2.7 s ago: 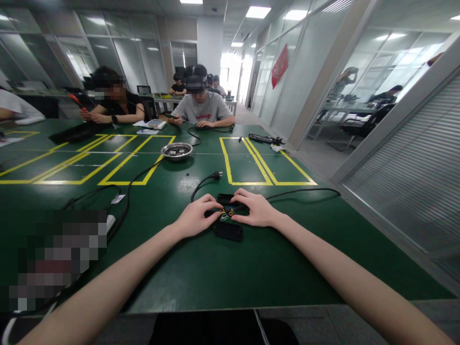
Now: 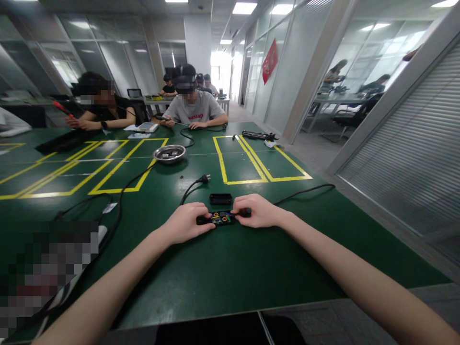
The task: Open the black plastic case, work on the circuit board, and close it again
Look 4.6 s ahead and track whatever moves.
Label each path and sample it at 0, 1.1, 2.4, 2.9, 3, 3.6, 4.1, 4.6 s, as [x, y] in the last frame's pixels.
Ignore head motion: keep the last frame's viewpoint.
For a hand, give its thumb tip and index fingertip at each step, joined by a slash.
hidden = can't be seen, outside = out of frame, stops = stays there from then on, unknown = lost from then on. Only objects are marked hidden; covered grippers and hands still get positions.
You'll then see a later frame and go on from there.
black plastic case lid: [221, 199] [220, 201] [220, 208] [220, 209] [220, 210] [221, 217] stops
left hand: [213, 226]/[207, 224] [213, 224]/[213, 211] [215, 227]/[220, 203] [215, 228]/[219, 196] [215, 228]/[220, 204] [217, 227]/[217, 218] [217, 222]/[212, 217] [223, 224]/[215, 218]
right hand: [237, 218]/[237, 220] [230, 206]/[225, 201] [224, 210]/[222, 209] [229, 207]/[224, 204] [229, 211]/[225, 207] [228, 225]/[224, 217] [221, 223]/[217, 213] [225, 223]/[218, 214]

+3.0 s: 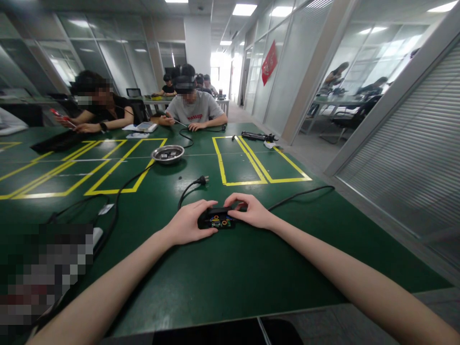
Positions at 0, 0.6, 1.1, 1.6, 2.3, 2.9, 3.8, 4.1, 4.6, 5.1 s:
black plastic case lid: [219, 212] [220, 218] [219, 216] [219, 219] [220, 217] [220, 217] [283, 174] [279, 172] [293, 167] [288, 172]
left hand: [214, 230]/[219, 205] [216, 229]/[215, 220] [216, 224]/[211, 219] [221, 226]/[214, 220] [220, 228]/[211, 218] [219, 222]/[214, 217] [220, 232]/[224, 221] stops
right hand: [228, 212]/[224, 208] [227, 227]/[223, 219] [220, 225]/[215, 214] [223, 224]/[216, 216] [223, 224]/[218, 214] [221, 230]/[211, 211] [278, 176]/[284, 169] [274, 176]/[275, 167] [286, 171]/[295, 166] [282, 174]/[289, 170]

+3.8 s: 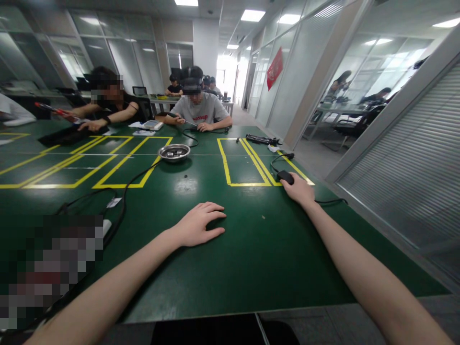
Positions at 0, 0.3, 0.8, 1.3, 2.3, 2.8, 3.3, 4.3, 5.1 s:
black plastic case lid: [286, 177] [282, 175] [296, 171] [291, 176] stops
right hand: [281, 179]/[287, 173] [277, 179]/[278, 171] [289, 175]/[298, 170] [285, 178]/[292, 174] [303, 173]/[296, 180] [294, 175]/[293, 175] [294, 174]/[299, 170] [283, 180]/[289, 177] [285, 183]/[289, 178]

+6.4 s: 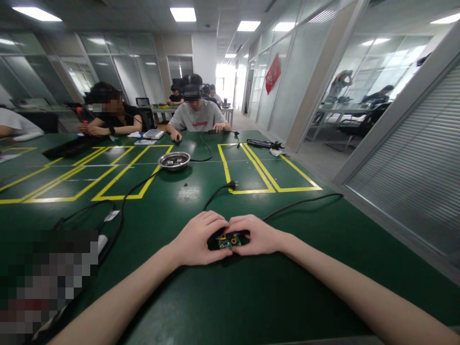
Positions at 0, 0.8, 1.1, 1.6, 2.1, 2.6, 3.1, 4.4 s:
green circuit board with black power cord: [229, 241] [230, 232] [228, 231] [221, 236] [221, 233] [223, 232] [222, 229] [220, 226]
black plastic case base: [225, 246] [226, 259] [227, 260] [225, 245] stops
black plastic case lid: [226, 232] [225, 217] [224, 217] [224, 210] stops
left hand: [231, 251]/[230, 231] [225, 253]/[228, 225] [227, 255]/[226, 227] [221, 244]/[222, 232] [213, 232]/[218, 228] [215, 232]/[217, 228] [214, 227]/[216, 227] [201, 214]/[184, 229]
right hand: [232, 250]/[223, 241] [231, 241]/[227, 230] [228, 241]/[226, 231] [226, 240]/[221, 234] [224, 236]/[221, 232] [225, 242]/[220, 230] [226, 234]/[220, 223] [250, 211]/[273, 223]

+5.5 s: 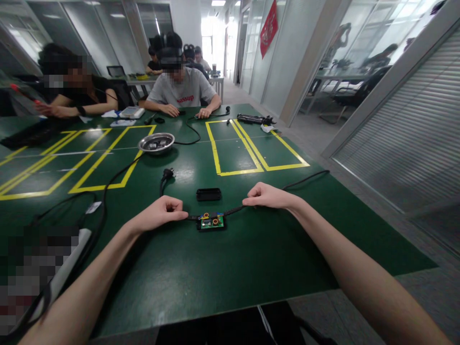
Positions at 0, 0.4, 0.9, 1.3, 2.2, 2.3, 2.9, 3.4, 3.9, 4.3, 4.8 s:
green circuit board with black power cord: [211, 221] [211, 224] [211, 222] [212, 222] [212, 219] [213, 216] [211, 209] [214, 210] [215, 213] hidden hidden
black plastic case base: [212, 226] [212, 226] [212, 226] [212, 226] [213, 223] [214, 220] [212, 213] [214, 215] stops
black plastic case lid: [208, 195] [208, 195] [208, 195] [208, 195] [208, 195] [208, 195] [210, 194] [211, 199] [214, 205] [214, 209] [215, 209]
left hand: [192, 215]/[172, 219] [193, 217]/[173, 219] [192, 217]/[171, 219] [193, 218]/[171, 218] [194, 220]/[190, 224] [195, 216]/[197, 217] [199, 214]/[203, 204] [204, 218]/[208, 190] [205, 217]/[213, 201] [207, 219]/[213, 205] [209, 216]/[213, 205]
right hand: [238, 205]/[260, 206] [238, 205]/[260, 205] [237, 201]/[259, 204] [237, 204]/[261, 203] [226, 219]/[229, 220] [228, 214]/[229, 215] [221, 211]/[215, 199] [223, 218]/[216, 195] [224, 220]/[223, 207] [223, 218]/[227, 212] [225, 220]/[217, 206]

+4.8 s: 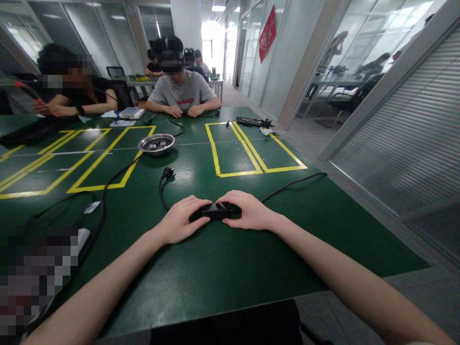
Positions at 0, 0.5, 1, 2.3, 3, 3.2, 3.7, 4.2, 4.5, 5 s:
black plastic case base: [216, 218] [216, 217] [216, 215] [218, 216] [220, 214] [230, 206] [256, 187] [275, 173] [284, 165] [286, 171]
black plastic case lid: [216, 210] [216, 210] [216, 210] [218, 211] [220, 209] [242, 176] [278, 164] [287, 162] [288, 160] [291, 160]
right hand: [225, 221]/[217, 207] [225, 219]/[215, 209] [221, 220]/[218, 209] [218, 220]/[212, 208] [220, 217]/[206, 201] [239, 184]/[235, 165] [272, 166]/[275, 157] [281, 168]/[288, 159] [286, 165]/[290, 161] [297, 160]/[295, 160]

